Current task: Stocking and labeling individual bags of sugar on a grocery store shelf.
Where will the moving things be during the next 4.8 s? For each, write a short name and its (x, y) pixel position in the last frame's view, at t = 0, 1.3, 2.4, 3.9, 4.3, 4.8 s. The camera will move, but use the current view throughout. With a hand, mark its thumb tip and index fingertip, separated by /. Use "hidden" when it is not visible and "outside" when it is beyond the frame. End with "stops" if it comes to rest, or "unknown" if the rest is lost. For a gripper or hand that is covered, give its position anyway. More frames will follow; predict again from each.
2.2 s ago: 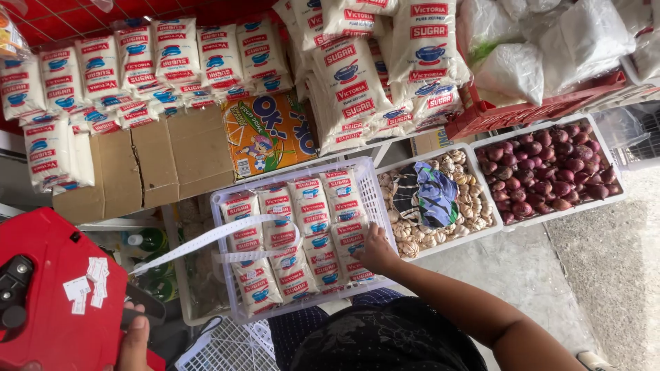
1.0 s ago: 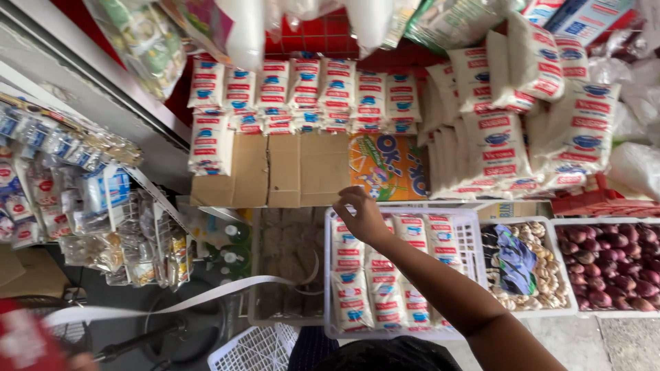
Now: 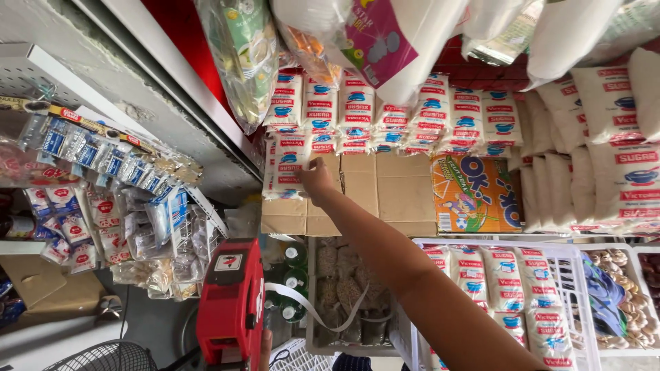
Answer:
red price label gun: (231, 301) (451, 293) (390, 306) (296, 302) (296, 301) (275, 301)
small Victoria sugar bag: (286, 166) (595, 310) (600, 308) (430, 266) stops
left hand: (237, 365)/(225, 337) (457, 340)/(452, 323) (398, 368)/(388, 341) (322, 354)/(306, 329) (319, 349)/(298, 320) (294, 348)/(264, 319)
right hand: (293, 170)/(306, 168) (477, 218)/(472, 221) (483, 215)/(469, 211) (387, 287)/(390, 248) (364, 270)/(375, 226) (281, 194)/(300, 188)

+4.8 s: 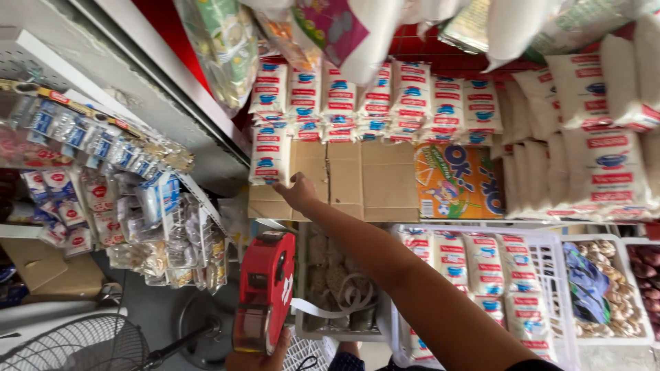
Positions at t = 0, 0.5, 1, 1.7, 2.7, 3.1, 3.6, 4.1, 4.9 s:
red price label gun: (267, 291) (259, 287) (312, 268) (386, 287) (436, 273) (443, 267) (418, 277) (358, 274) (356, 278)
small Victoria sugar bag: (268, 155) (279, 153) (408, 231) (445, 258) (502, 231) (510, 229) (523, 232) (454, 258) (438, 258)
left hand: (284, 336)/(256, 308) (279, 331)/(266, 307) (322, 316)/(313, 288) (391, 337)/(384, 324) (439, 324)/(427, 316) (446, 317)/(433, 308) (420, 332)/(409, 319) (377, 330)/(362, 319) (372, 333)/(359, 329)
right hand: (274, 186)/(294, 181) (302, 169)/(302, 171) (414, 199)/(407, 201) (428, 247)/(416, 243) (481, 197)/(455, 193) (487, 196)/(465, 193) (509, 193)/(483, 186) (434, 239)/(430, 229) (420, 255)/(441, 236)

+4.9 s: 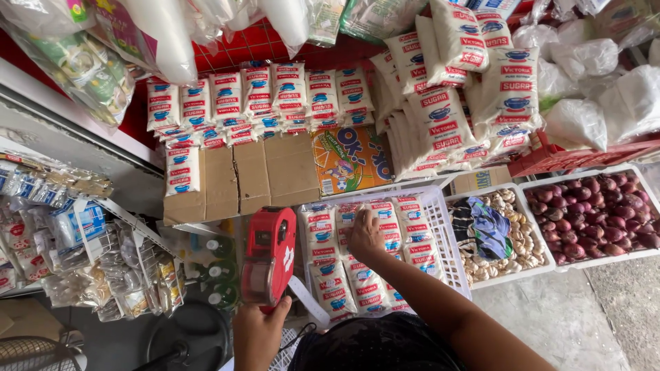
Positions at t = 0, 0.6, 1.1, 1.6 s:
red price label gun: (269, 257) (231, 272) (203, 274) (211, 271)
small Victoria sugar bag: (181, 170) (181, 170) (181, 170) (230, 194)
left hand: (288, 300)/(280, 301) (251, 310)/(238, 298) (224, 303)/(204, 294) (230, 302)/(213, 286)
right hand: (345, 231)/(362, 210) (247, 215)/(250, 199) (218, 202)/(227, 199) (269, 209)/(275, 204)

